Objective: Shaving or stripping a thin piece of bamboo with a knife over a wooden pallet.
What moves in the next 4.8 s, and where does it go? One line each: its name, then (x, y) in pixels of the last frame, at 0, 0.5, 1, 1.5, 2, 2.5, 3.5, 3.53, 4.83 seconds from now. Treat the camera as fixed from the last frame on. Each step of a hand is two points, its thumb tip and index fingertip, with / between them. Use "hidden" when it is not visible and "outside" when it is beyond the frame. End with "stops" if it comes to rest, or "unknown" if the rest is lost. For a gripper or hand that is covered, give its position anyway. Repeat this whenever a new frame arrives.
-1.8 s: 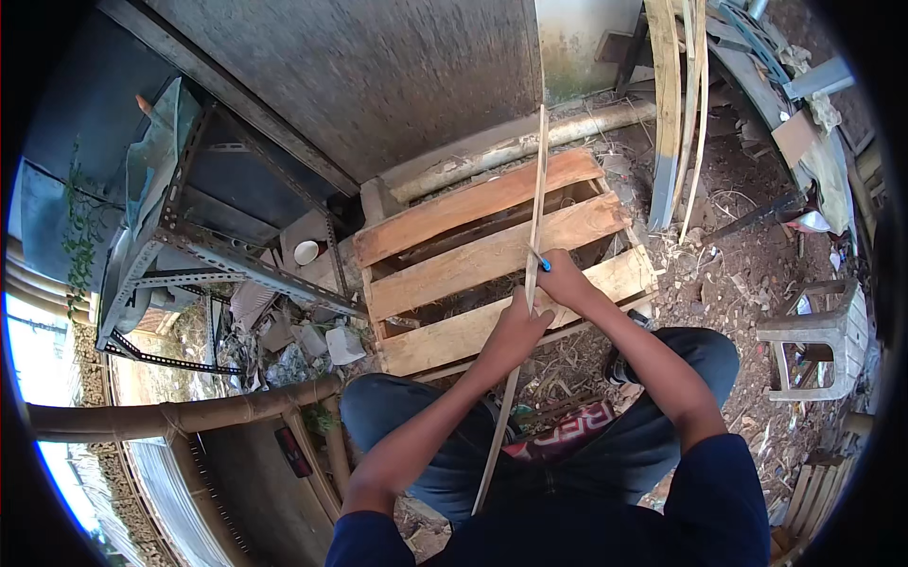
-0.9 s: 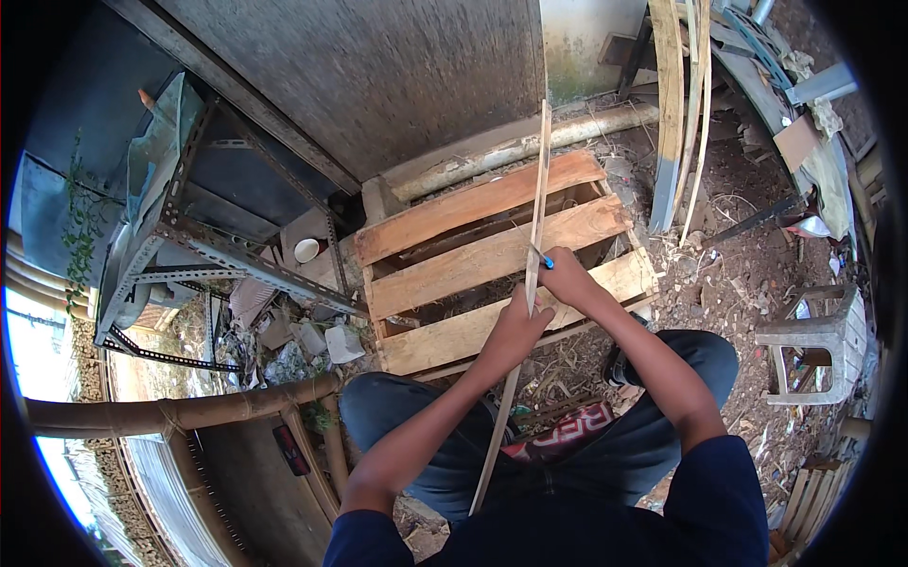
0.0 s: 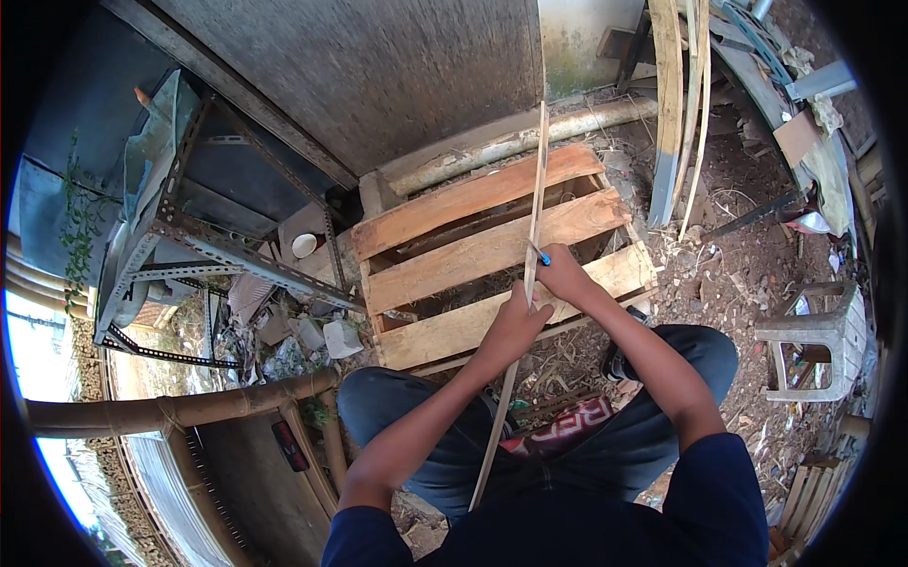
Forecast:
long thin bamboo strip: (529, 291) (529, 291) (529, 290) (529, 290) (541, 281) (500, 273) (521, 278) (524, 276) (514, 279)
knife with blue handle: (541, 255) (540, 255) (540, 256) (541, 251) (568, 205) (544, 216) (547, 237) (562, 219) (542, 255)
left hand: (552, 306)/(534, 301) (554, 306)/(533, 300) (551, 305)/(532, 299) (548, 298)/(537, 295) (564, 297)/(548, 294) (525, 283)/(508, 281) (540, 300)/(529, 291) (542, 300)/(531, 291) (535, 288)/(522, 285)
right hand: (533, 266)/(543, 270) (534, 268)/(545, 272) (531, 267)/(543, 272) (538, 262)/(552, 272) (564, 216)/(582, 229) (538, 219)/(557, 232) (550, 241)/(559, 250) (554, 234)/(563, 245) (530, 267)/(545, 275)

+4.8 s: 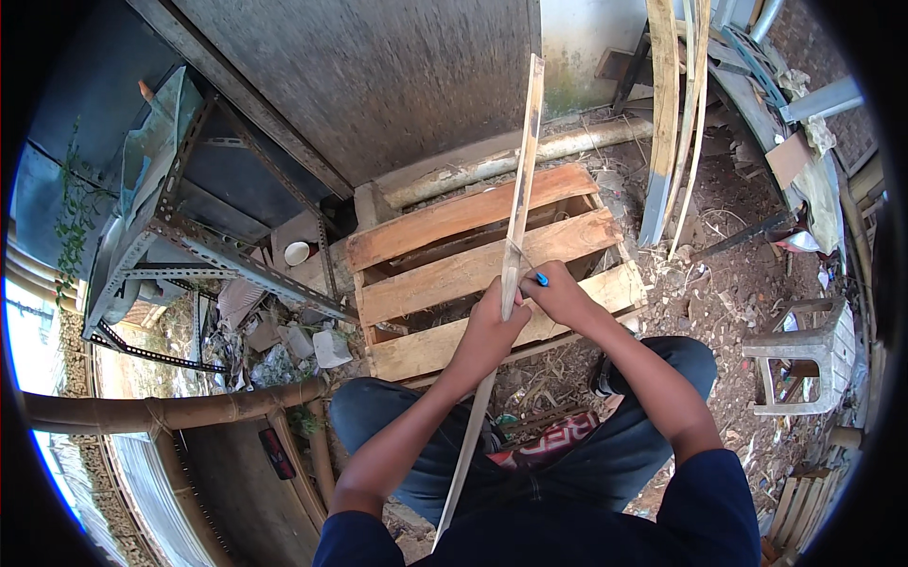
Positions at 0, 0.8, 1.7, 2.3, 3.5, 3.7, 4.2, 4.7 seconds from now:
right hand: (524, 284)/(537, 292) (517, 290)/(527, 299) (519, 289)/(525, 302) (518, 289)/(530, 302) (518, 289)/(525, 302) (519, 290)/(524, 302) (518, 291)/(521, 302) (517, 292)/(516, 302)

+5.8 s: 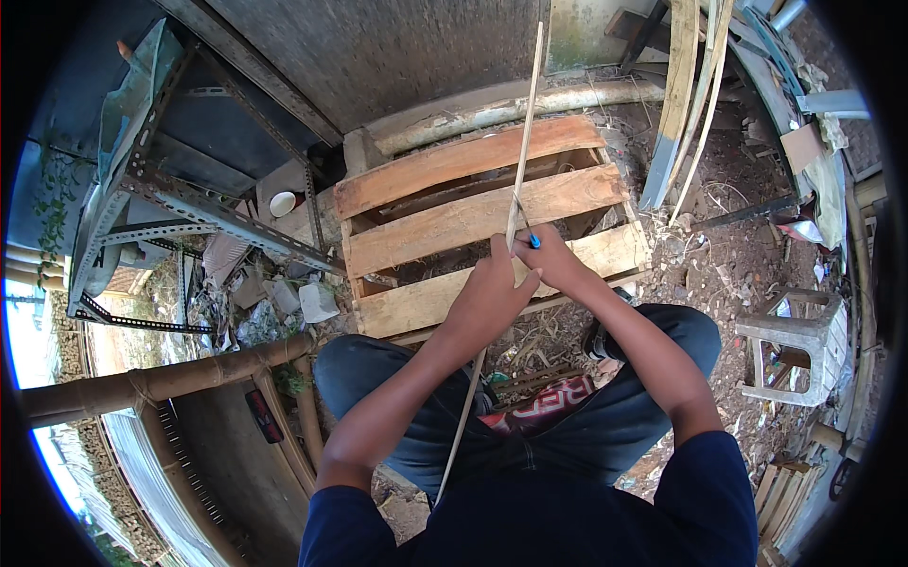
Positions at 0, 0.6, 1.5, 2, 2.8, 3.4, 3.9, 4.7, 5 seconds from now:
knife with blue handle: (531, 234) (531, 234) (531, 235) (531, 235) (530, 236) (531, 235) (530, 236) (549, 203) (554, 198)
left hand: (535, 273)/(505, 253) (535, 273)/(505, 253) (534, 273)/(507, 254) (535, 273)/(507, 254) (536, 274)/(506, 255) (535, 268)/(506, 255) (530, 260)/(511, 248) (532, 272)/(524, 261) (534, 277)/(527, 266)
right hand: (515, 244)/(519, 257) (515, 246)/(514, 257) (514, 245)/(516, 258) (514, 246)/(515, 259) (513, 247)/(515, 258) (513, 252)/(525, 264) (527, 246)/(530, 253) (545, 216)/(553, 228) (552, 204)/(558, 216)

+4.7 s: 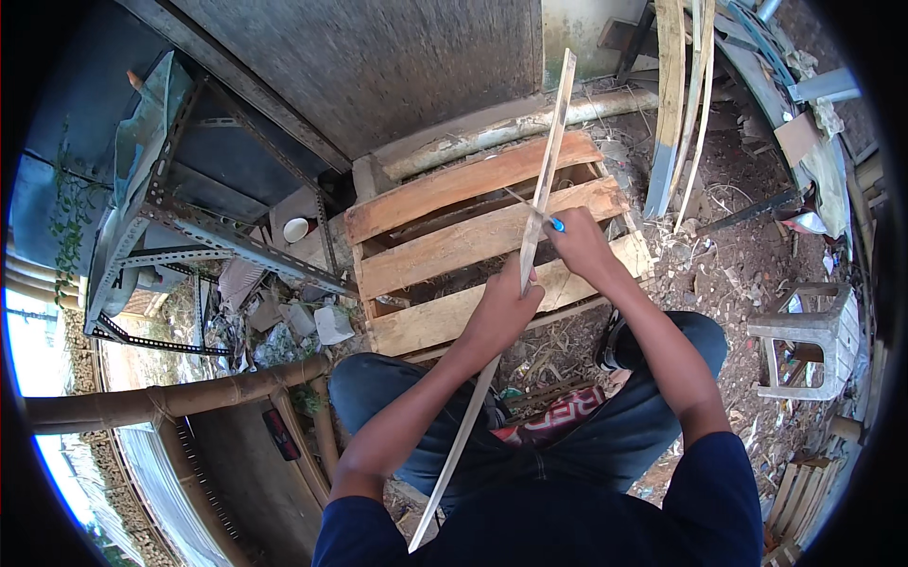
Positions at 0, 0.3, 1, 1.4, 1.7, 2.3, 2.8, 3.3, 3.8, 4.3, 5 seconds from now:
knife with blue handle: (549, 220) (553, 214) (553, 218) (556, 216) (559, 212) (539, 245) (536, 249) (532, 251) stops
right hand: (545, 232)/(554, 244) (551, 221)/(558, 231) (552, 225)/(561, 236) (548, 226)/(560, 240) (549, 223)/(565, 233) (541, 250)/(550, 255) (526, 258)/(542, 266) (523, 263)/(533, 271) (523, 264)/(529, 271) stops

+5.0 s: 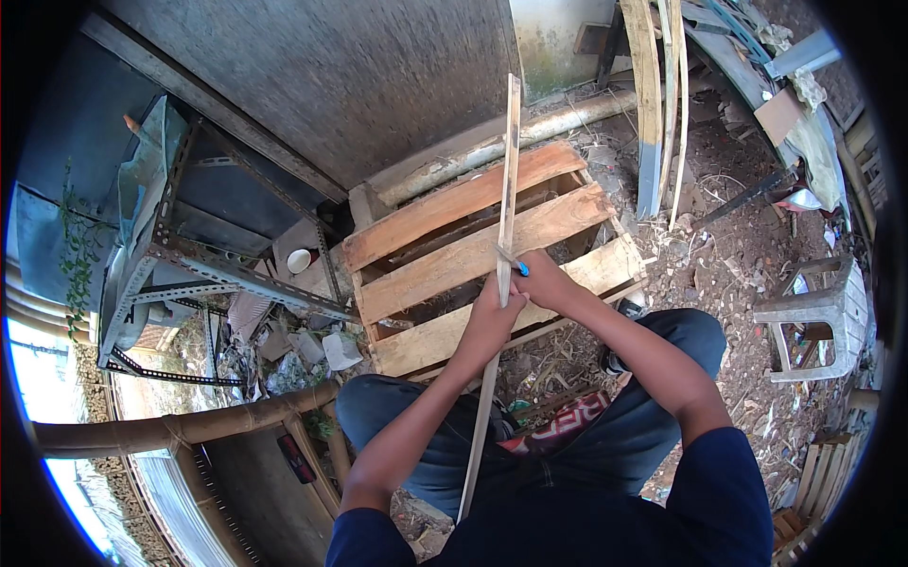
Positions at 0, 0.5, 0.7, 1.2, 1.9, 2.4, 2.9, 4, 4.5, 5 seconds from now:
long thin bamboo strip: (504, 291) (504, 286) (503, 288) (503, 287) (504, 289) (514, 290) (514, 289) (521, 288) (520, 290) (534, 283)
knife with blue handle: (516, 265) (515, 268) (514, 272) (520, 259) (517, 265) (546, 209) (540, 226) (548, 233) (540, 242) (565, 194)
left hand: (524, 294)/(514, 292) (528, 303)/(506, 294) (526, 302)/(502, 290) (527, 288)/(510, 287) (529, 291)/(507, 293) (539, 296)/(516, 300) (542, 299)/(520, 301) (543, 296)/(534, 283) (541, 313)/(520, 296) (547, 300)/(543, 298)
right hand: (511, 278)/(516, 282) (511, 281)/(512, 287) (508, 281)/(510, 288) (522, 266)/(531, 267) (521, 264)/(533, 271) (543, 223)/(552, 236) (538, 230)/(550, 243) (529, 221)/(533, 256) (520, 236)/(527, 268) (538, 197)/(551, 226)

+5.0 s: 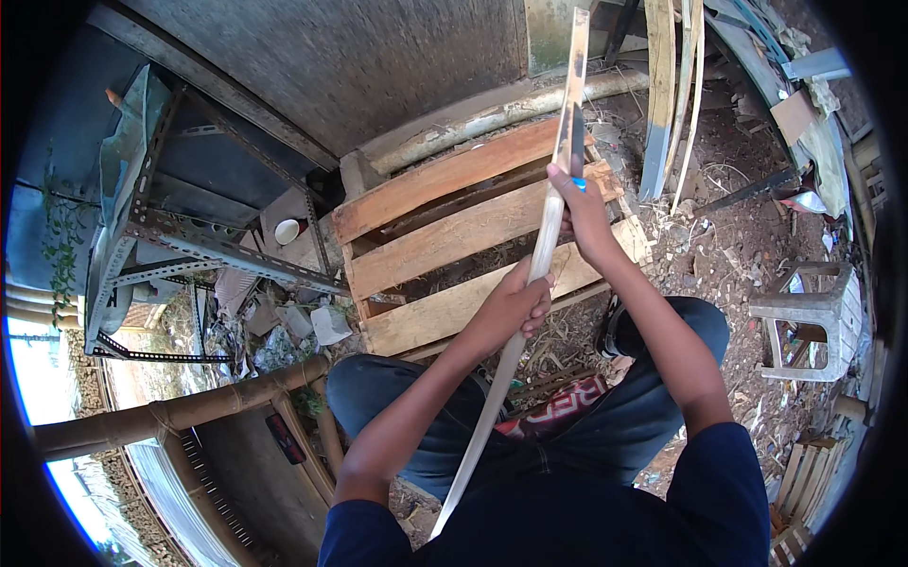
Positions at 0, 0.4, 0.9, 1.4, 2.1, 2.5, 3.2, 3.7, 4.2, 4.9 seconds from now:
long thin bamboo strip: (541, 264) (564, 269) (510, 260) (511, 258) (510, 261) (516, 258) (533, 247) (531, 245) (529, 250) (550, 251)
knife with blue handle: (577, 170) (617, 144) (536, 224) (526, 223) (540, 200) (556, 196) (585, 170) (574, 171) (568, 181) (592, 161)
left hand: (554, 283)/(549, 279) (571, 300)/(565, 301) (538, 274)/(518, 276) (535, 282)/(512, 279) (531, 285)/(515, 281) (549, 306)/(527, 298) (535, 258)/(543, 281) (530, 252)/(539, 277) (542, 270)/(533, 280) (561, 288)/(548, 292)
right hand: (548, 171)/(560, 203) (589, 138)/(596, 169) (543, 227)/(559, 235) (531, 227)/(542, 232) (549, 203)/(558, 215) (556, 188)/(567, 206) (558, 174)/(547, 195) (550, 184)/(559, 198) (548, 184)/(559, 207) (571, 161)/(580, 184)

